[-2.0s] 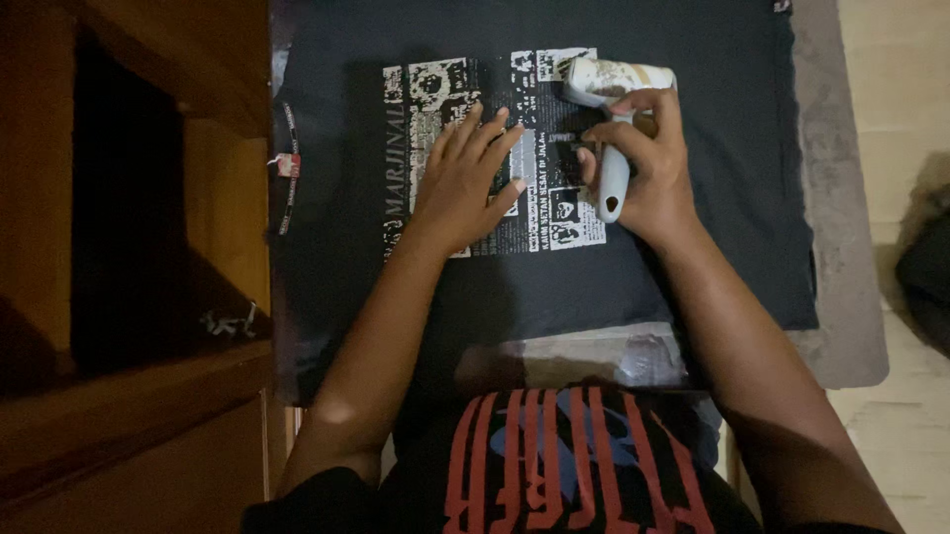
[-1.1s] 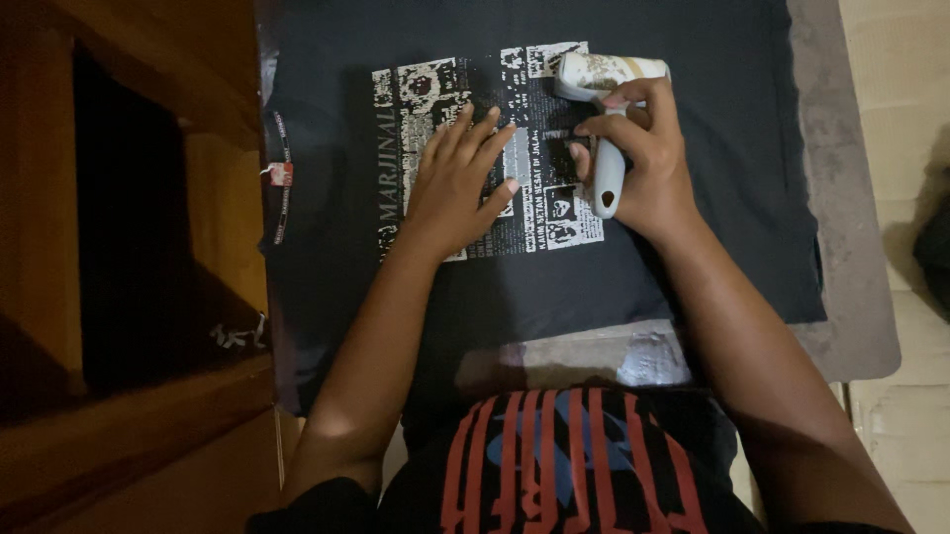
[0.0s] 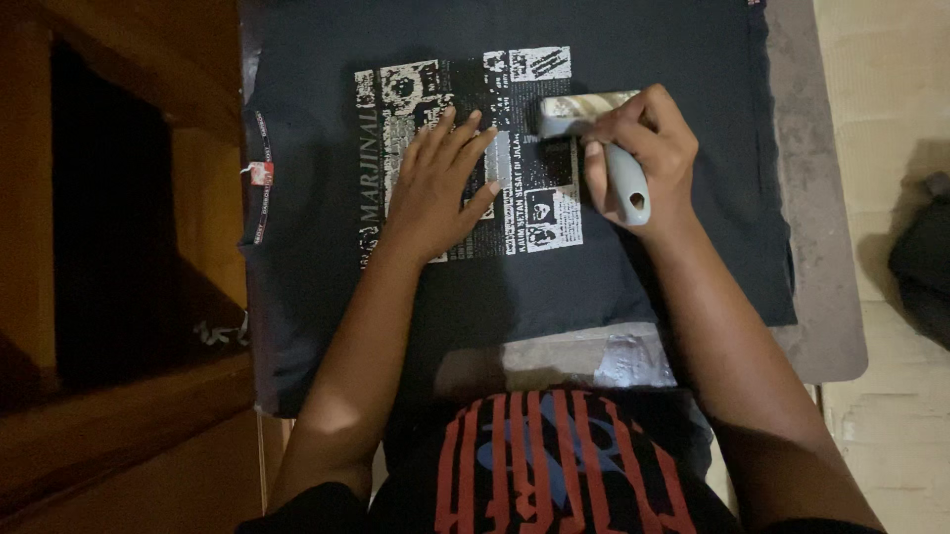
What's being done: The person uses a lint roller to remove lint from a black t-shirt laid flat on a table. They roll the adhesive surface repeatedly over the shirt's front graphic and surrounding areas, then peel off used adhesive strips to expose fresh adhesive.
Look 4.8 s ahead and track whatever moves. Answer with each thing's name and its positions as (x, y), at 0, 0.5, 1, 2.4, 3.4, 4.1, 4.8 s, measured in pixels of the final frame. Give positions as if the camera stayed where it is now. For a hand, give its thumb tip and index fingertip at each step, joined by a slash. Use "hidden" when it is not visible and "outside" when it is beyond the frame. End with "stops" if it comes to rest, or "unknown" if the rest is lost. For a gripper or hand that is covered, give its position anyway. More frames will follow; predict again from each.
right hand: (591, 138)/(589, 128) (593, 144)/(593, 136) (594, 151)/(594, 141) (589, 140)/(593, 138) (588, 145)/(595, 140) (591, 145)/(595, 139) (597, 156)/(606, 140)

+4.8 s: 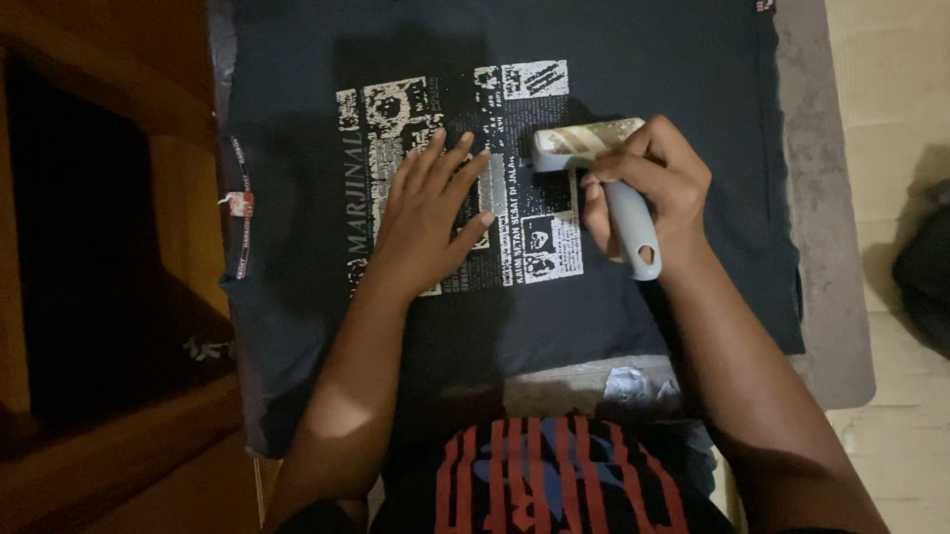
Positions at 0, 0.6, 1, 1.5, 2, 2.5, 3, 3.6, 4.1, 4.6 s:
lint roller with gray-blue handle: (600, 166) (600, 167) (598, 170) (600, 170) (601, 172) (601, 172) (601, 170) (597, 147) (597, 148) (597, 155)
right hand: (589, 184)/(599, 169) (591, 187)/(592, 172) (586, 191)/(592, 177) (585, 188)/(593, 179) (581, 196)/(589, 184) (584, 197)/(588, 187) (584, 192)/(590, 183) (577, 180)/(581, 168) stops

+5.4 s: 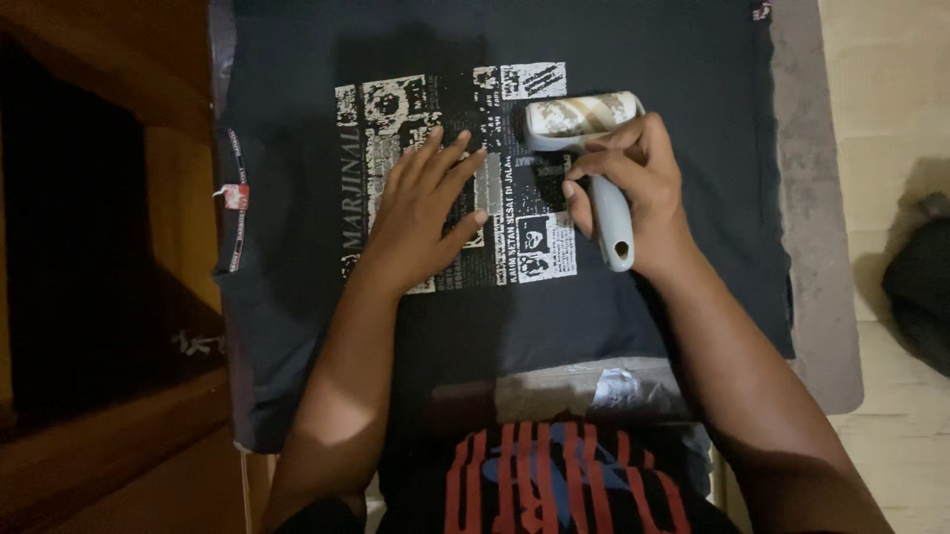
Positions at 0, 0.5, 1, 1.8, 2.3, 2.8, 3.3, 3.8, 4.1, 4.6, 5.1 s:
right hand: (565, 186)/(575, 171) (566, 181)/(579, 167) (582, 172)/(590, 168) (571, 180)/(583, 171) (574, 179)/(585, 169) (576, 179)/(589, 167) (578, 183)/(589, 172) (566, 189)/(580, 174) (574, 186)/(586, 174) (571, 186)/(583, 173) (565, 191)/(581, 176)

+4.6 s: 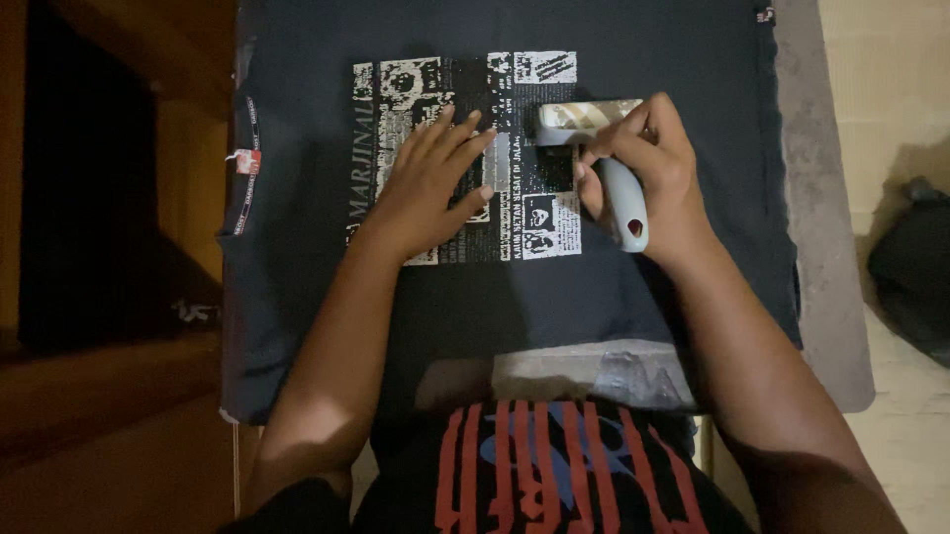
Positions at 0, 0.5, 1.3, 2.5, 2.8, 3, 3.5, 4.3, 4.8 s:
lint roller with gray-blue handle: (597, 144) (594, 146) (590, 149) (580, 158) (582, 148) (577, 155) (588, 144) (588, 167) (587, 154)
left hand: (492, 192)/(490, 132) (490, 191)/(490, 132) (491, 189)/(491, 129) (487, 189)/(487, 132) (500, 216)/(490, 169) (519, 200)/(500, 145) (509, 158)/(505, 104) (517, 166)/(504, 106) (518, 161)/(505, 103)
right hand: (579, 167)/(591, 154) (573, 172)/(588, 158) (569, 169)/(583, 155) (590, 167)/(590, 149) (593, 155)/(585, 142) (580, 172)/(579, 151) (601, 160)/(600, 141) (587, 175)/(594, 160) (579, 167)/(582, 153)

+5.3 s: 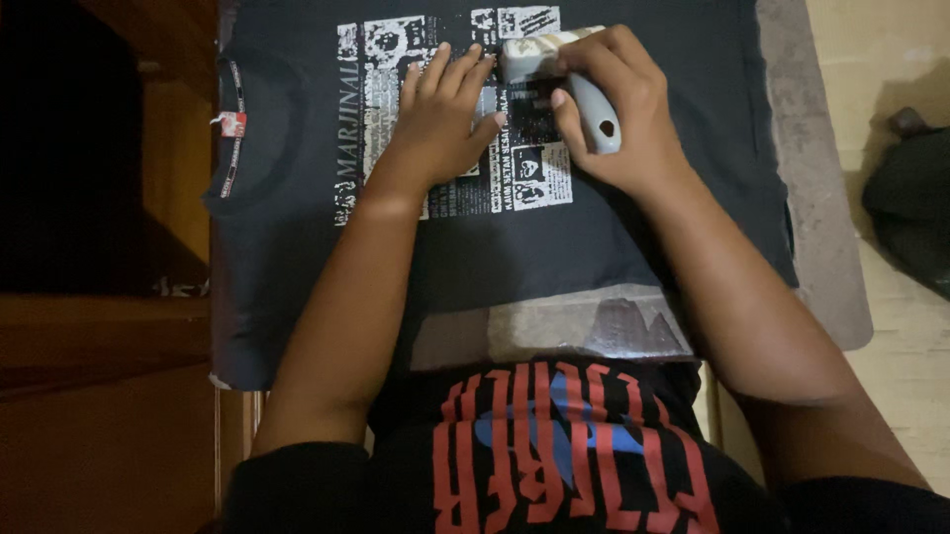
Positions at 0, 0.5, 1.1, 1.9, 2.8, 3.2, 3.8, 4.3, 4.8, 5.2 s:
lint roller with gray-blue handle: (566, 76) (566, 79) (567, 103) (565, 91) (562, 86) (570, 118) (564, 119) (564, 111) (562, 108) (568, 140)
right hand: (577, 100)/(569, 79) (578, 99)/(573, 85) (562, 113)/(570, 98) (562, 102)/(558, 90) (560, 102)/(554, 90) (562, 109)/(565, 97) (556, 116)/(566, 111) (555, 109)/(561, 94) (552, 106)/(560, 96) (559, 126)/(569, 122)

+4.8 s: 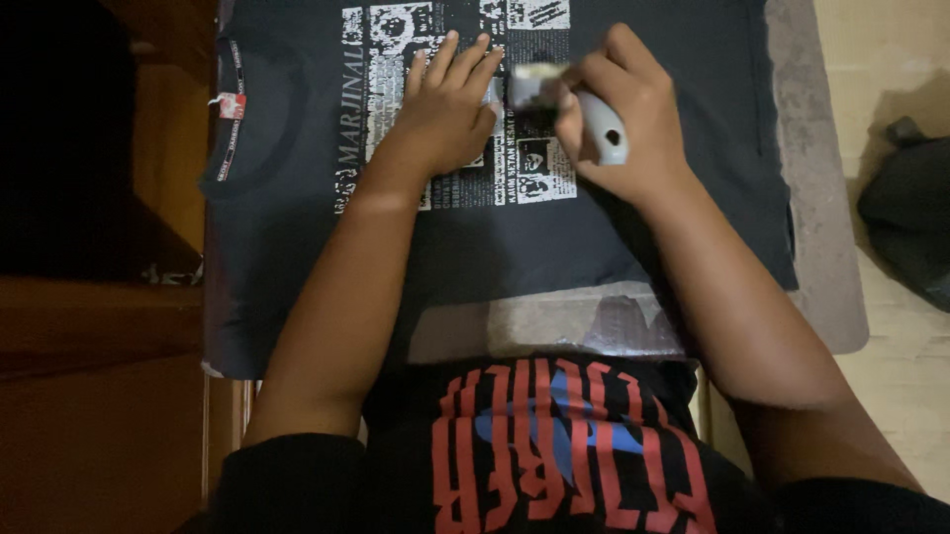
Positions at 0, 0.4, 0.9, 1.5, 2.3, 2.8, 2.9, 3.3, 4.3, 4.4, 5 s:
lint roller with gray-blue handle: (572, 99) (577, 132) (576, 141) (575, 151) (560, 126) (560, 125) (558, 124) (565, 151) (565, 167) (579, 157) (640, 75)
right hand: (562, 97)/(570, 88) (568, 118)/(578, 114) (570, 123)/(575, 119) (566, 128)/(574, 128) (559, 115)/(564, 115) (559, 118)/(562, 119) (554, 131)/(562, 122) (559, 128)/(577, 135) (563, 145)/(574, 148) (580, 144)/(588, 142) (650, 55)/(657, 61)

